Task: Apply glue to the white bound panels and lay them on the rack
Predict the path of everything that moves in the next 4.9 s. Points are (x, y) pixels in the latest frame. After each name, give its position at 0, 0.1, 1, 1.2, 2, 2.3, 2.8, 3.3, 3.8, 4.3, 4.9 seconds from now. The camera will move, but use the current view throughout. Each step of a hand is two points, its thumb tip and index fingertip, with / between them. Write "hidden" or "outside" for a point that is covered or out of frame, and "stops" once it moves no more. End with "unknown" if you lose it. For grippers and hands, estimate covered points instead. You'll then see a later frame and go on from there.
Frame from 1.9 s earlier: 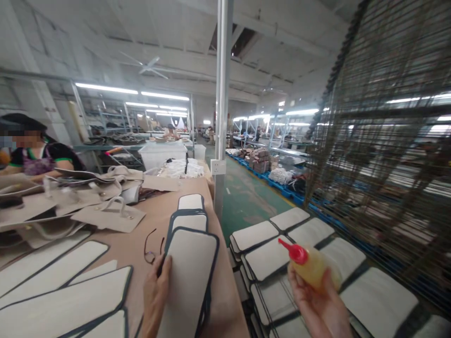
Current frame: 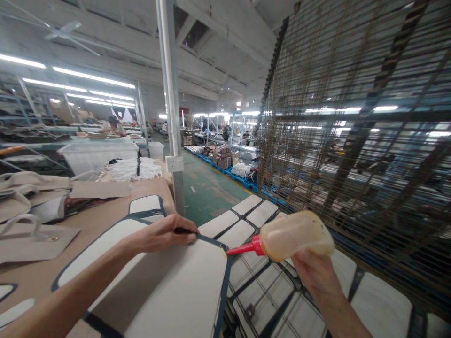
glue bottle with red nozzle: (292, 237) (293, 238) (291, 246) (290, 247) (291, 246) (291, 242) (284, 235) (276, 236) (271, 237) (270, 241) (271, 249)
white panel with dark binding: (173, 293) (174, 291) (174, 270) (173, 266) (169, 267) (176, 268) (184, 266) (183, 267) (185, 265) (190, 260) (196, 249)
left hand: (199, 237)/(191, 249) (199, 236)/(190, 247) (203, 225)/(195, 231) (202, 222)/(195, 229) (195, 219)/(187, 225) (195, 220)/(188, 225) (196, 220)/(191, 225) (196, 218)/(191, 223) (201, 211)/(195, 215) (206, 206)/(200, 209) (206, 203)/(203, 205)
right hand: (297, 245)/(298, 218) (296, 246)/(297, 218) (295, 258)/(296, 230) (295, 259)/(294, 229) (295, 250)/(302, 227) (293, 245)/(298, 230) (286, 238)/(296, 226) (278, 237)/(285, 224) (273, 238)/(279, 222) (273, 244)/(277, 225) (272, 255)/(276, 231)

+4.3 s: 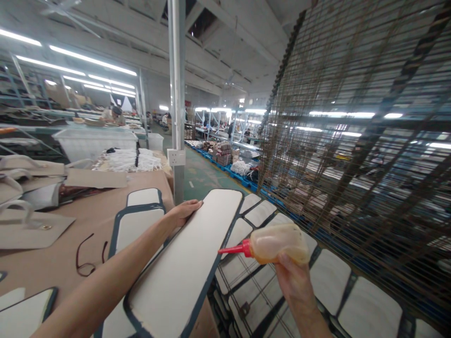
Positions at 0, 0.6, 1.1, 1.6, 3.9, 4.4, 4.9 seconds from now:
glue bottle with red nozzle: (276, 245) (277, 253) (277, 261) (282, 263) (276, 246) (271, 253) (272, 262)
white panel with dark binding: (190, 258) (196, 248) (198, 241) (197, 232) (242, 228) (250, 237) (230, 246)
left hand: (208, 204)/(202, 206) (208, 200)/(205, 202) (204, 199)/(203, 201) (195, 198)/(195, 200) (224, 242)/(231, 243) (229, 224)/(226, 214) (231, 223)/(226, 225)
right hand: (280, 249)/(283, 229) (280, 261)/(282, 234) (281, 269)/(284, 239) (288, 271)/(289, 248) (285, 248)/(279, 244) (279, 255)/(275, 250) (285, 264)/(277, 256)

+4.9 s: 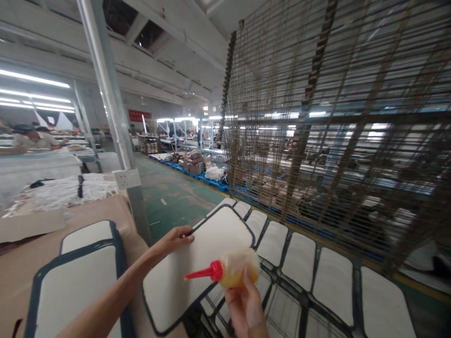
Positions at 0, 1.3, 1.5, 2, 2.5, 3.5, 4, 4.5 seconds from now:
glue bottle with red nozzle: (236, 269) (305, 253) (305, 256) (302, 261) (290, 262) (270, 271) (267, 276) (258, 290)
white panel with dark binding: (197, 265) (165, 284) (165, 284) (169, 285) (175, 284) (179, 288) (181, 280) (185, 269)
left hand: (195, 239)/(192, 242) (171, 248)/(184, 248) (171, 249)/(184, 250) (174, 253)/(184, 253) (175, 254)/(184, 253) (182, 244)/(183, 247) (185, 241)/(184, 242) (185, 238)/(182, 237)
right hand: (246, 268)/(241, 261) (308, 257)/(309, 235) (307, 259)/(309, 238) (305, 265)/(312, 243) (292, 264)/(301, 245) (270, 274)/(279, 253) (268, 281)/(277, 252) (261, 296)/(267, 266)

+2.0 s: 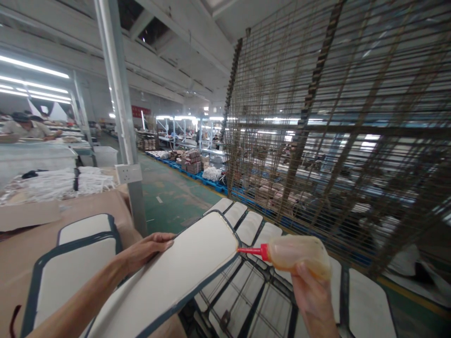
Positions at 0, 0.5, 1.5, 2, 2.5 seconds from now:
glue bottle with red nozzle: (296, 255) (285, 255) (267, 263) (264, 267) (255, 279)
white panel with dark binding: (171, 274) (177, 273) (180, 277) (183, 270) (186, 261)
left hand: (176, 245)/(185, 246) (178, 245)/(185, 246) (185, 236)/(184, 240) (188, 234)/(185, 235) (186, 232)/(184, 230)
right hand: (298, 258)/(306, 239) (287, 257)/(295, 241) (267, 265)/(275, 247) (265, 271)/(273, 247) (258, 284)/(263, 259)

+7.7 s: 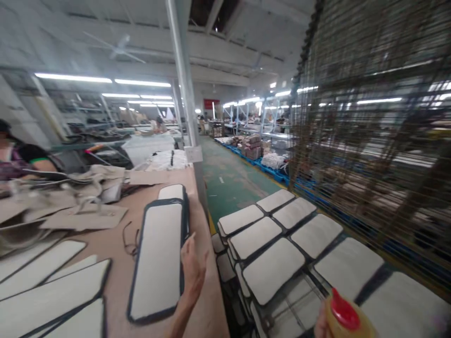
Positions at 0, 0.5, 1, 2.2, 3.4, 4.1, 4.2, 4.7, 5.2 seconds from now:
glue bottle with red nozzle: hidden hidden (275, 259) outside (334, 314) (321, 304) (319, 306) (330, 296) (315, 280)
white panel with dark binding: (159, 258) (158, 260) (168, 264) outside (147, 286) (152, 263) (153, 264) (160, 264) (178, 263)
left hand: (204, 248)/(195, 234) (155, 245)/(140, 241) (166, 242)/(174, 240) (196, 272)/(183, 282) (188, 226)/(180, 234) (186, 219)/(181, 225) (186, 218)/(181, 223) (187, 219)/(182, 222) (193, 223)/(190, 228)

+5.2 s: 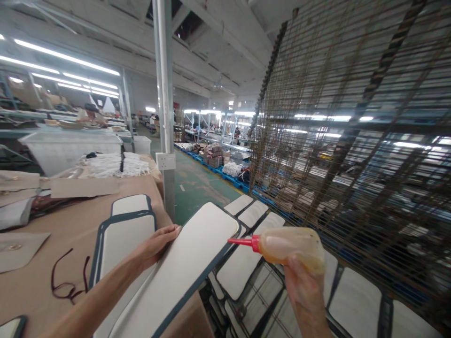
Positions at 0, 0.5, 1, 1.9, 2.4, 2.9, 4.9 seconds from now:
glue bottle with red nozzle: (289, 249) (278, 245) (268, 248) (266, 261) (269, 269) (273, 271) (268, 253)
white panel with dark binding: (176, 272) (179, 274) (178, 277) (189, 260) (194, 249) (192, 239) (231, 223)
left hand: (186, 230)/(179, 237) (186, 231)/(179, 239) (187, 227)/(178, 233) (196, 213)/(189, 218) (199, 208)/(196, 212) (193, 207)/(190, 210) (213, 235)/(216, 233)
right hand: (291, 251)/(300, 236) (280, 247)/(284, 233) (271, 252)/(276, 233) (270, 268)/(274, 244) (273, 279)/(274, 248) (275, 281)/(279, 251) (279, 256)/(273, 250)

